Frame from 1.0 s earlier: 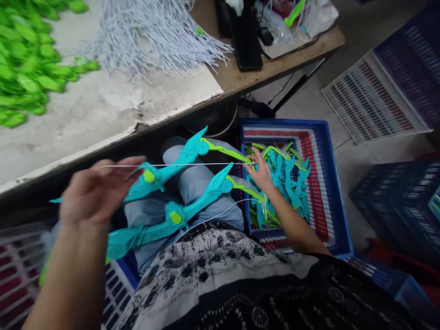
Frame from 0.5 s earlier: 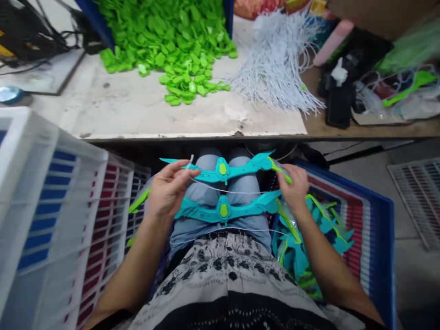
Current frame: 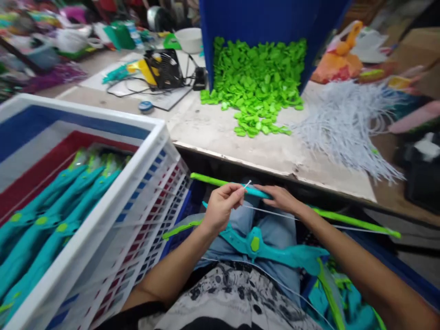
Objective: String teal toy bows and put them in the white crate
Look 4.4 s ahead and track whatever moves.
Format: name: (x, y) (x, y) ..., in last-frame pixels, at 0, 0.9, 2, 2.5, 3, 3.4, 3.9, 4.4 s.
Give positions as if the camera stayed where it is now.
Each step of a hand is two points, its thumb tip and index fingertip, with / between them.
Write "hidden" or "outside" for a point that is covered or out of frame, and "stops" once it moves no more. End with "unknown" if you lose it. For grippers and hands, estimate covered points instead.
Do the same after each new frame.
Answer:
teal and green toy bow: (265, 193) (264, 192) (269, 198) (273, 197) (284, 202) (277, 203) (276, 206) (278, 210)
white string: (282, 214) (258, 205) (249, 209) (224, 203) (244, 212) (264, 220) (269, 226) (261, 218)
left hand: (243, 189)/(243, 192) (203, 172)/(203, 172) (206, 181)/(202, 175) unknown
right hand: (262, 200)/(251, 187) (266, 197)/(256, 186) (210, 182)/(206, 178) (209, 161)/(211, 162) (199, 185)/(200, 188) (200, 170)/(198, 173) (200, 172)/(190, 168) (205, 171)/(204, 175)

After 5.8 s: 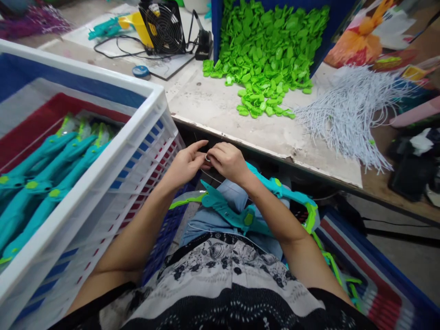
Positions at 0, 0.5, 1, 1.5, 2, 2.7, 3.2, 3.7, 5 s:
teal and green toy bow: (276, 187) (276, 187) (277, 190) (276, 187) (267, 185) (266, 200) (267, 202) (274, 187) (277, 188)
teal and green toy bow: (248, 219) (248, 219) (248, 219) (248, 219) (248, 219) (248, 219) (248, 219) (248, 219) (250, 228)
white string: (254, 209) (251, 208) (242, 212) (240, 208) (274, 221) stops
white string: (245, 245) (245, 245) (245, 245) (245, 245) (245, 245) (245, 245) (245, 245) (245, 245) (273, 282)
left hand: (209, 160)/(210, 143) (211, 161)/(210, 164) (210, 170)/(209, 177) (209, 170)/(209, 171) (305, 203)/(314, 182) (332, 223)/(320, 220) (336, 224)/(323, 222) (317, 200)/(316, 193) (204, 224)/(201, 229)
right hand: (209, 155)/(208, 159) (213, 158)/(211, 162) (212, 167)/(209, 172) (230, 168)/(228, 166) (310, 216)/(313, 208) (338, 247)/(329, 222) (343, 249)/(329, 221) (333, 217)/(328, 205) (220, 224)/(217, 200)

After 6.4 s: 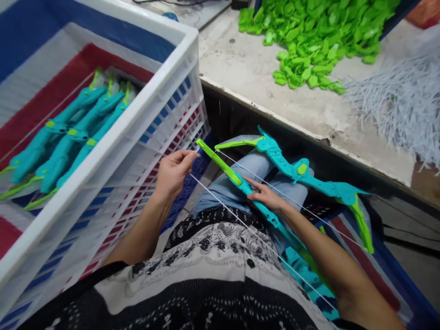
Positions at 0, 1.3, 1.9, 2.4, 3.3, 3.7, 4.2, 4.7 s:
teal and green toy bow: (269, 214) (261, 211) (251, 209) (244, 210) (241, 206) (244, 211) (253, 213) (285, 222)
white string: (251, 231) (256, 226) (253, 222) (254, 216) (256, 217) (255, 216) (245, 225) (216, 232)
left hand: (196, 155)/(197, 157) (208, 152)/(203, 141) (202, 152)/(203, 146) (196, 137)/(200, 143) (189, 134)/(187, 136) (195, 142)/(194, 139) (197, 153)/(200, 152) (227, 183)/(241, 167)
right hand: (248, 197)/(243, 178) (246, 198)/(242, 178) (203, 147)/(204, 150) (201, 145)/(200, 150) (189, 135)/(179, 130) (194, 135)/(192, 140) (200, 144)/(199, 148) (325, 248)/(329, 253)

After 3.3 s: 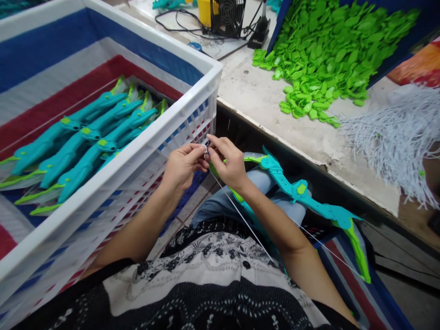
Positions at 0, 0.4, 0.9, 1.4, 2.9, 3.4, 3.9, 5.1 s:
teal and green toy bow: (300, 191) (300, 191) (300, 191) (300, 191) (300, 191) (300, 191) (294, 187) (286, 196)
teal and green toy bow: (256, 220) (260, 226) (264, 228) (288, 240) (300, 249) (285, 240) (286, 239) (284, 203)
white string: (299, 227) (299, 227) (299, 227) (299, 227) (299, 227) (299, 227) (299, 227) (329, 177)
white string: (253, 234) (252, 232) (240, 241) (210, 246) (210, 246) (210, 246) (210, 246) (285, 181)
left hand: (209, 148)/(205, 150) (214, 156)/(211, 153) (213, 166)/(213, 165) (237, 197)/(250, 183) (340, 297)/(342, 273) (252, 220)/(263, 213) (245, 222)/(261, 224) (276, 187)/(283, 184)
right hand: (209, 149)/(200, 144) (214, 150)/(210, 154) (215, 158)/(213, 161) (322, 271)/(326, 277) outside/(343, 299) (320, 291)/(320, 279) (292, 196)/(295, 182) (354, 223)/(354, 212)

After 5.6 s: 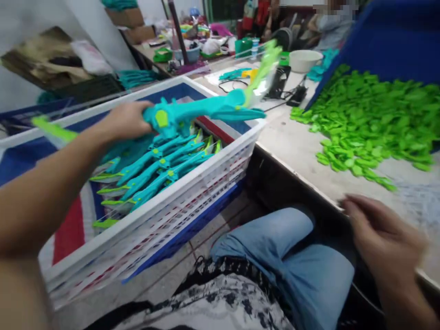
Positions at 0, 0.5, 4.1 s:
teal and green toy bow: (162, 117) (154, 171) hidden
teal and green toy bow: (164, 128) (160, 179) hidden
white string: (229, 194) (135, 159) hidden
white string: (223, 198) (144, 169) hidden
left hand: (157, 122)/(151, 109) (151, 178)/(151, 172) unknown
right hand: (352, 206)/(352, 196) (222, 163)/(215, 148) outside

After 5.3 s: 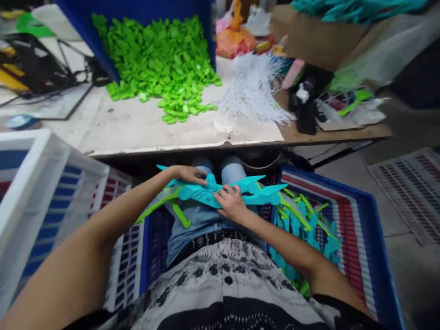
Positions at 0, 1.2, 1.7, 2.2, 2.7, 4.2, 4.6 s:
teal and green toy bow: (212, 183) (211, 187) (202, 185) (209, 185) (211, 178) (218, 174) (218, 174)
teal and green toy bow: (220, 198) (235, 219) stops
small green plastic cap: hidden hidden hidden (182, 113) (210, 125) (218, 181) (217, 181)
left hand: (206, 186)/(208, 179) (163, 205)/(162, 200) (154, 189)/(148, 187) (216, 190)/(217, 174) (220, 183)/(220, 170) (218, 176)/(215, 174) (219, 177)/(214, 174)
right hand: (217, 211)/(212, 195) (158, 191)/(171, 188) (179, 123)/(179, 122) (179, 113)/(178, 108) (208, 127)/(207, 130) (218, 183)/(217, 175) (216, 182)/(218, 164)

